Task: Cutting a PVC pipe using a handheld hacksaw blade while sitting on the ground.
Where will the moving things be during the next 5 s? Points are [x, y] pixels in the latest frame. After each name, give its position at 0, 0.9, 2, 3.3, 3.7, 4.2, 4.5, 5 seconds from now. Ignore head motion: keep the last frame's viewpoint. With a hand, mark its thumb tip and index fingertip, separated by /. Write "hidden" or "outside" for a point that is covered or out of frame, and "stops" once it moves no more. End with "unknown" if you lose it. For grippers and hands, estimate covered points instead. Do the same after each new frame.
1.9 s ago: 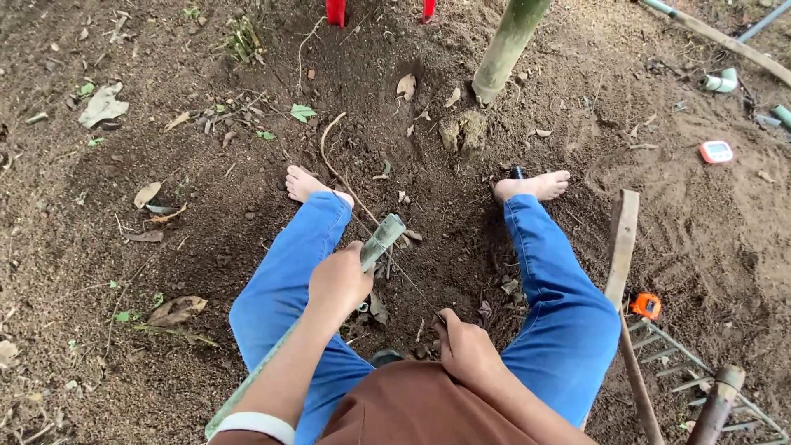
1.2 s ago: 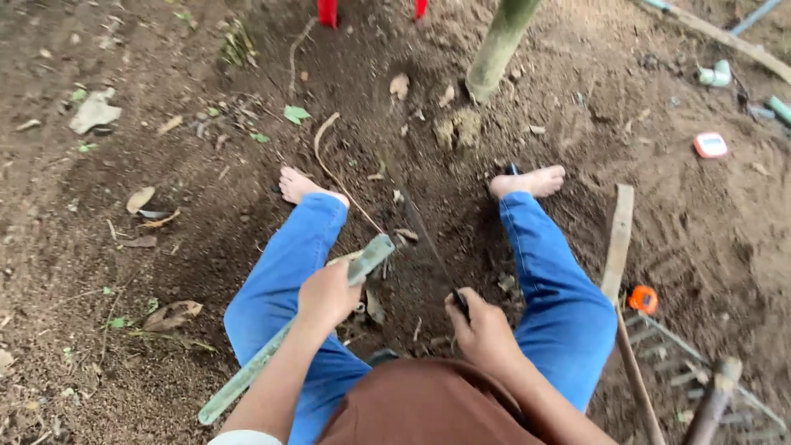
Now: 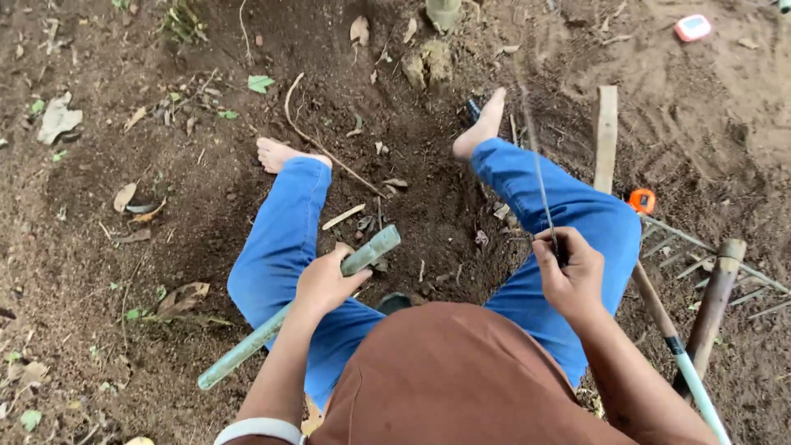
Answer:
long green PVC pipe: [299, 309] [300, 328] [316, 322] [322, 312] [321, 310] [322, 312] [322, 312] [317, 320]
saw blade with black handle: [540, 179] [422, 223] [425, 189] [430, 182] [409, 177] [417, 179] [411, 179] [372, 193]
short green PVC pipe piece: [387, 239] [375, 244] [407, 253] [413, 248] [410, 249] [409, 249] [408, 246] [398, 251]
left hand: [365, 274]/[353, 261] [360, 277]/[357, 245] [388, 283]/[389, 252] [395, 280]/[390, 253] [395, 276]/[389, 251] [393, 273]/[388, 254] [390, 269]/[385, 252] [386, 267]/[383, 251]
right hand: [539, 239]/[537, 241] [460, 280]/[455, 270] [462, 270]/[443, 259] [446, 260]/[444, 254] [423, 247]/[425, 243] [418, 250]/[420, 243] [415, 253]/[420, 241] [403, 264]/[412, 253]

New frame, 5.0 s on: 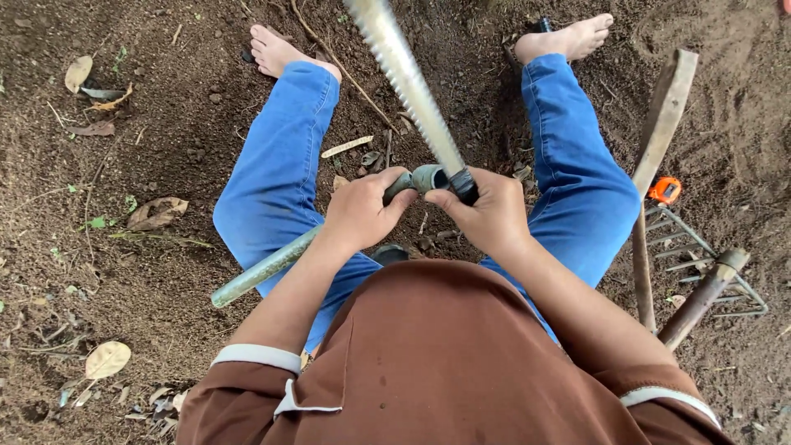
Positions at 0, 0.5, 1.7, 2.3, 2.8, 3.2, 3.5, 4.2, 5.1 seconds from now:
long green PVC pipe: [321, 239] [323, 239] [311, 235] [313, 245] [321, 213] [326, 193] [317, 204] [336, 185] [159, 118]
saw blade with black handle: [413, 99] [301, 149] [313, 148] [345, 129] [437, 89] [451, 32] [474, 30] [503, 22] [490, 42]
short green PVC pipe piece: [429, 178] [425, 183] [412, 176] [427, 176] [439, 176] [450, 171] [453, 153] [459, 138] [428, 145]
left hand: [412, 194]/[407, 174] [407, 194]/[406, 181] [395, 199]/[403, 169] [409, 208]/[391, 202] [414, 194]/[403, 177] [413, 186]/[409, 171] [426, 192]/[411, 164] [413, 228]/[406, 177] [332, 131]/[317, 86]
right hand: [433, 194]/[443, 183] [433, 216]/[440, 184] [403, 226]/[415, 181] [414, 209]/[426, 186] [453, 162]/[445, 159] [475, 149]/[447, 151] [476, 130]/[454, 141] [484, 115]/[457, 122] [445, 150]/[441, 130]

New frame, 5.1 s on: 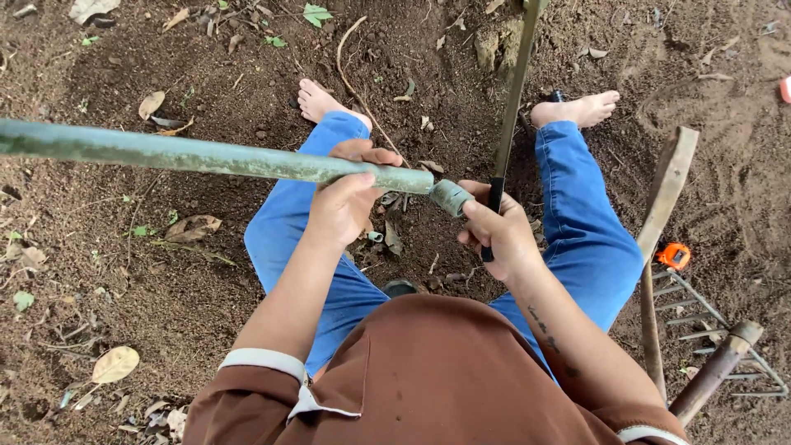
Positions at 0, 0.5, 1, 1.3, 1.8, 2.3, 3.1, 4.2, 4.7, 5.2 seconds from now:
long green PVC pipe: [241, 161] [249, 182] [281, 208] [322, 269] [308, 227] [359, 211] [371, 213] [312, 200] [301, 180] [294, 154]
saw blade with black handle: [510, 117] [518, 158] [484, 120] [523, 113] [466, 129] [472, 176] [591, 129] [555, 116] [533, 109] [503, 148]
short green PVC pipe piece: [452, 198] [464, 194] [464, 191] [483, 180] [459, 127] [462, 145] [460, 135] [489, 181] [482, 204] [477, 209]
left hand: [372, 180]/[365, 144] [395, 175]/[388, 168] [419, 179]/[413, 177] [426, 221]/[429, 194] [411, 168]/[409, 157] [434, 170]/[434, 161] [433, 162]/[432, 160] [415, 197]/[413, 188] [406, 199]/[406, 184] [419, 191]/[415, 189]
right hand: [468, 203]/[466, 186] [457, 209]/[476, 187] [448, 214]/[476, 187] [476, 198]/[490, 173] [482, 222]/[471, 202] [483, 216]/[484, 219] [545, 198]/[528, 190] [503, 180]/[506, 179] [493, 189]/[486, 197] [470, 211]/[478, 213]

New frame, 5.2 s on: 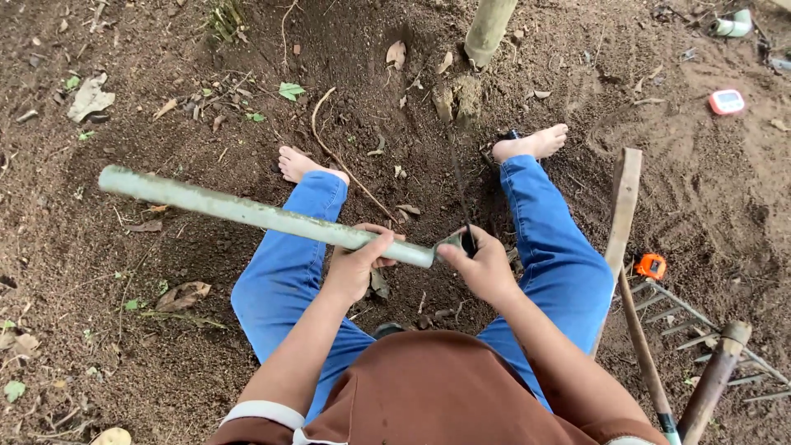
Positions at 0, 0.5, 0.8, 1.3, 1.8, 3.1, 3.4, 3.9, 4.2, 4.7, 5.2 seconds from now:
long green PVC pipe: [272, 219] [326, 220] [340, 209] [343, 216] [375, 225] [378, 219] [336, 196] [295, 183] [285, 176] [281, 177] [303, 197]
saw blade with black handle: [461, 188] [385, 184] [368, 245] [438, 174] [380, 195] [478, 158] [451, 253] [452, 213] [470, 228] [483, 214] [467, 234]
short green PVC pipe piece: [450, 245] [433, 253] [438, 246] [442, 263] [414, 264] hidden [417, 266] [406, 270] stops
left hand: [391, 236]/[388, 235] [373, 222]/[379, 236] [361, 212]/[362, 222] [366, 229]/[359, 234] [397, 242]/[391, 250] [409, 233]/[419, 233] [393, 230]/[381, 221] [358, 242]/[348, 220] [358, 244]/[350, 227] [349, 238]/[339, 227] [337, 217]/[334, 212]
right hand: [441, 249]/[449, 249] [428, 269]/[438, 242] [443, 269]/[442, 249] [451, 263]/[471, 239] [415, 307]/[432, 274] [446, 274]/[444, 266] [439, 296]/[433, 288] [474, 307]/[465, 296] [485, 311]/[476, 285] [496, 312]/[482, 281] [488, 311]/[475, 300]

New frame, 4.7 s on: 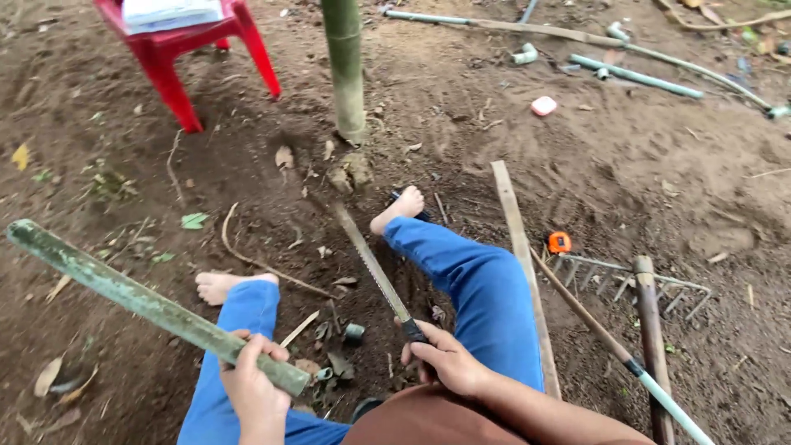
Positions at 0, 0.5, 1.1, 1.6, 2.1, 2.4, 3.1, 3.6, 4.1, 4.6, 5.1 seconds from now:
long green PVC pipe: [163, 311] [202, 320] [170, 354] [59, 260] outside outside outside [5, 330] [95, 306] outside [63, 252]
saw blade with black handle: [373, 266] [369, 288] [355, 267] [353, 300] [341, 325] [343, 337] [352, 319] [304, 362] [294, 363] [299, 399] [301, 362]
left hand: [258, 340]/[244, 334] [246, 324]/[241, 321] [220, 347]/[219, 350] [147, 287]/[132, 257] [1, 316]/[13, 277] [10, 315]/[28, 298] [65, 301]/[52, 283] [94, 309]/[19, 290] [130, 298]/[113, 278] [43, 328]/[33, 312] [146, 261]/[141, 251]
right hand: [418, 347]/[399, 323] [414, 349]/[401, 344] [421, 342]/[406, 334] [422, 352]/[410, 333] [415, 335]/[397, 323] [422, 335]/[402, 323] [423, 330]/[404, 314] [418, 381]/[413, 399] [382, 389]/[373, 414] [391, 418]/[404, 435] [340, 426]/[353, 442]

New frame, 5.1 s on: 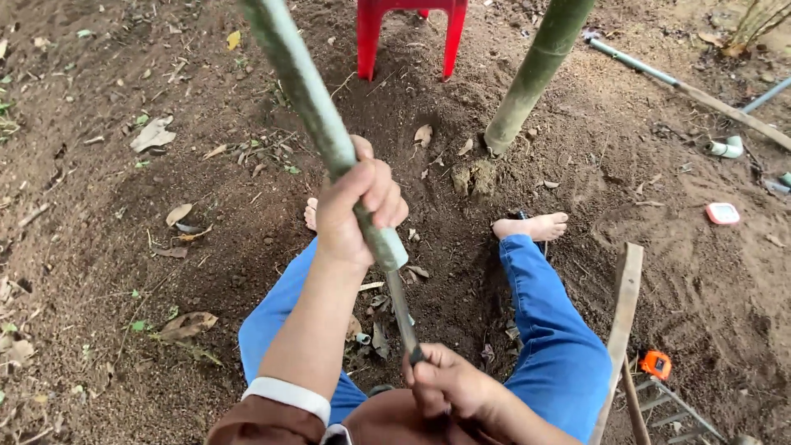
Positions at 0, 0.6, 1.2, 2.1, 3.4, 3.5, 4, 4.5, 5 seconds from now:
long green PVC pipe: [326, 130] [295, 144] [302, 149] [320, 147] [265, 148] [250, 145] [235, 171] [225, 170] [242, 171]
saw blade with black handle: [400, 309] [433, 270] [424, 299] [410, 283] [434, 227] [426, 222] [401, 253] [425, 243] [420, 249]
left hand: [369, 162]/[365, 154] [353, 176]/[346, 176] [340, 160]/[334, 158] [369, 166]/[359, 169] [321, 138]/[321, 158] [307, 141]/[309, 153] [263, 156]/[275, 163] [269, 162]/[281, 170] [276, 161]/[289, 165]
right hand: [409, 380]/[412, 400] [489, 304]/[480, 285] [476, 365]/[481, 383] [424, 321]/[417, 312] [508, 232]/[496, 217] [522, 222]/[504, 208] [491, 295]/[485, 265] [506, 246]/[497, 221] [566, 303]/[496, 237]

